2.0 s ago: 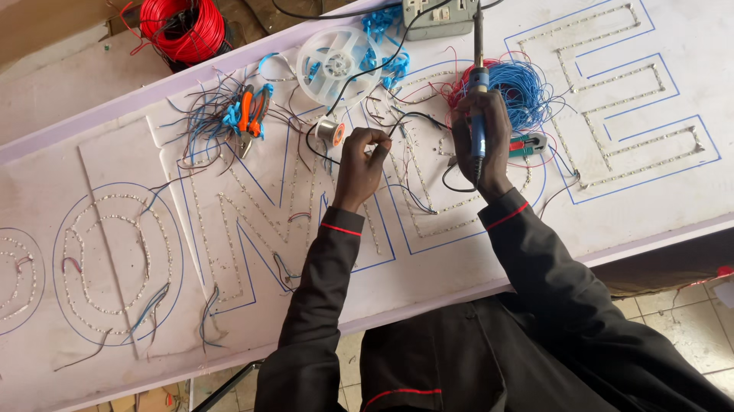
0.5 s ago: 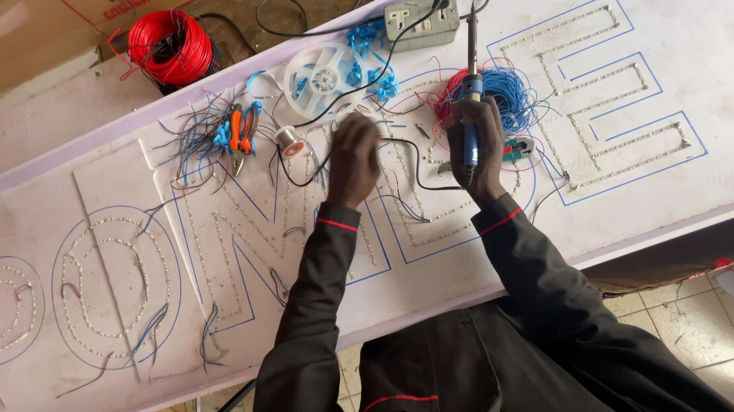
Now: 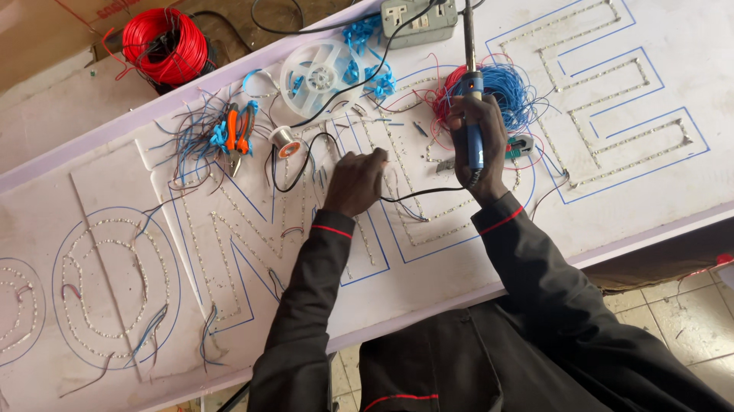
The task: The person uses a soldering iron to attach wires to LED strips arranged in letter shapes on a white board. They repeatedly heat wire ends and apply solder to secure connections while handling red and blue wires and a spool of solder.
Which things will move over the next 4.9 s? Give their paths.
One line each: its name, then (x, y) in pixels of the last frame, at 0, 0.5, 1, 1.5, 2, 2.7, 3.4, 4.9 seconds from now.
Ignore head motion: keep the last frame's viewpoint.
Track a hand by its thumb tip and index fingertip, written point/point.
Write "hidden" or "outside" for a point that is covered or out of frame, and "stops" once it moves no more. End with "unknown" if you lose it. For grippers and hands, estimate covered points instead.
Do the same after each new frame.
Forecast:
blue-handled soldering iron: (473, 86) (448, 98) (450, 127) (443, 128) (442, 151) (433, 155) stops
short red wire piece: hidden (376, 150) (383, 144) (379, 141) (378, 141) (385, 132) stops
left hand: (385, 166)/(388, 166) (373, 143)/(376, 146) (383, 141)/(385, 141) (379, 140)/(379, 140) (370, 129)/(382, 133) (377, 126)/(388, 130) (377, 126)/(386, 133) (384, 128)/(387, 131)
right hand: (455, 121)/(454, 103) (444, 121)/(453, 107) (449, 156)/(457, 141) (445, 154)/(449, 140) (450, 164)/(458, 160) (441, 171)/(441, 166) stops

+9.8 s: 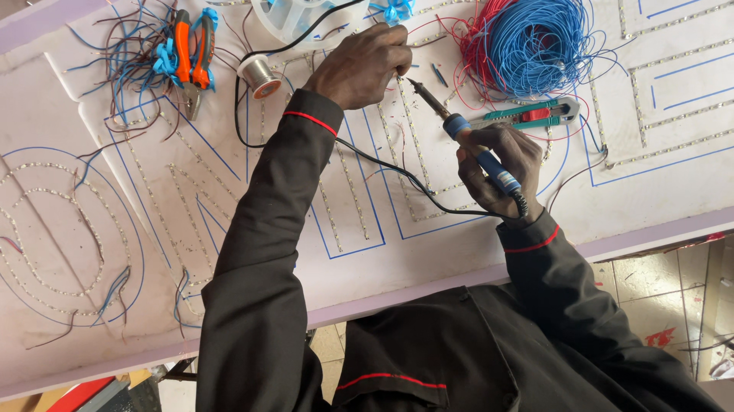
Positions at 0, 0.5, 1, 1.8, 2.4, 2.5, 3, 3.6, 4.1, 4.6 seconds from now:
blue-handled soldering iron: (456, 127) (461, 127) (471, 122) (467, 121) (452, 131) stops
short red wire piece: (399, 77) (398, 76) (397, 77) (383, 89) (392, 75) stops
left hand: (390, 67)/(395, 77) (387, 64)/(390, 76) (383, 71)/(389, 72) (373, 87)/(382, 85) (381, 65)/(390, 76) (384, 68)/(387, 77) (392, 73)/(390, 75) (384, 69)/(389, 79) stops
right hand: (465, 149)/(466, 143) (467, 150)/(471, 141) (477, 144)/(482, 136) (473, 144)/(478, 134) (461, 153)/(460, 148) stops

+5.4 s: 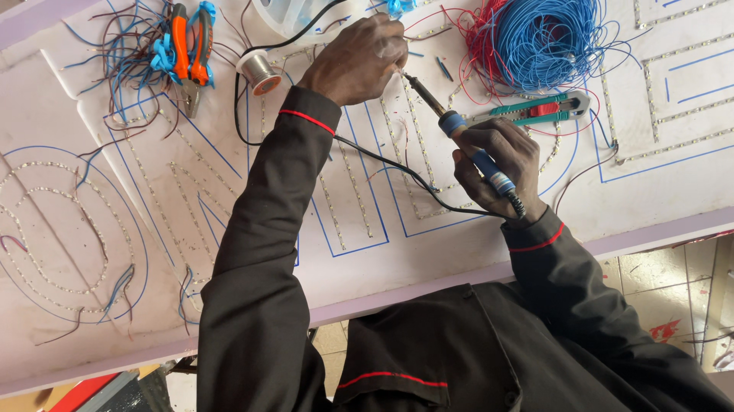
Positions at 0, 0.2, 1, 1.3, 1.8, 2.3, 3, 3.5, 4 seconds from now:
right hand: (459, 149)/(462, 149) (459, 150)/(462, 148) (462, 149)/(461, 142) (469, 149)/(469, 139) (456, 148)/(467, 133) stops

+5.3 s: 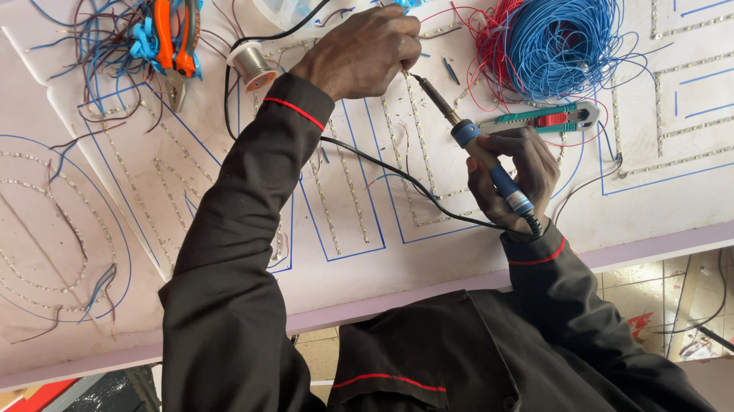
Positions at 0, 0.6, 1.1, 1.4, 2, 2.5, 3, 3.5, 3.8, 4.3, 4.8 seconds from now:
blue-handled soldering iron: (466, 134) (464, 133) (467, 131) (465, 132) (468, 131) (510, 74) (451, 53) (454, 53) (464, 54) (453, 57) (495, 84)
short red wire piece: (405, 71) (404, 69) (404, 71) (404, 72) (404, 69) (407, 89) (417, 102) (420, 107) (419, 105) (419, 109) (399, 68)
left hand: (398, 59)/(399, 69) (396, 57)/(396, 70) (398, 61)/(399, 67) (392, 58)/(396, 70) (396, 64)/(396, 70) (394, 77)/(395, 89) (400, 92)/(407, 91) (406, 95)/(410, 104) (406, 97)/(406, 107) (413, 102)/(409, 107) (390, 55)/(393, 67)
right hand: (476, 158)/(482, 145) (472, 158)/(481, 144) (476, 154)/(482, 144) (476, 155)/(482, 146) (480, 155)/(486, 144) (483, 114)/(483, 118) (417, 111)/(433, 106) (426, 108)/(434, 104) (435, 109)/(440, 107) (431, 110)/(435, 108) (509, 150)/(507, 88)

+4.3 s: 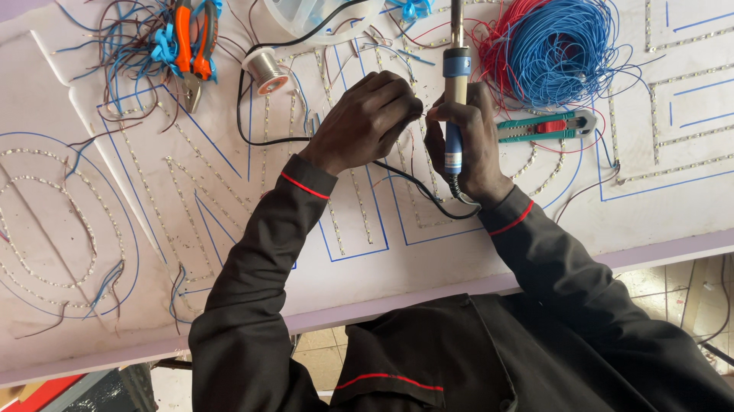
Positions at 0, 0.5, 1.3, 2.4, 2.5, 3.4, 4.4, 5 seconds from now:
blue-handled soldering iron: (456, 65) (496, 91) (475, 127) stops
short red wire piece: (423, 114) (405, 76) stops
left hand: (418, 107)/(414, 112) (396, 64)/(398, 75) (402, 74)/(400, 83) (408, 75)/(401, 84) (404, 74)/(401, 84) stops
right hand: (435, 115)/(438, 113) (509, 152)/(507, 95) (505, 144)/(499, 132) (496, 146)/(491, 133) stops

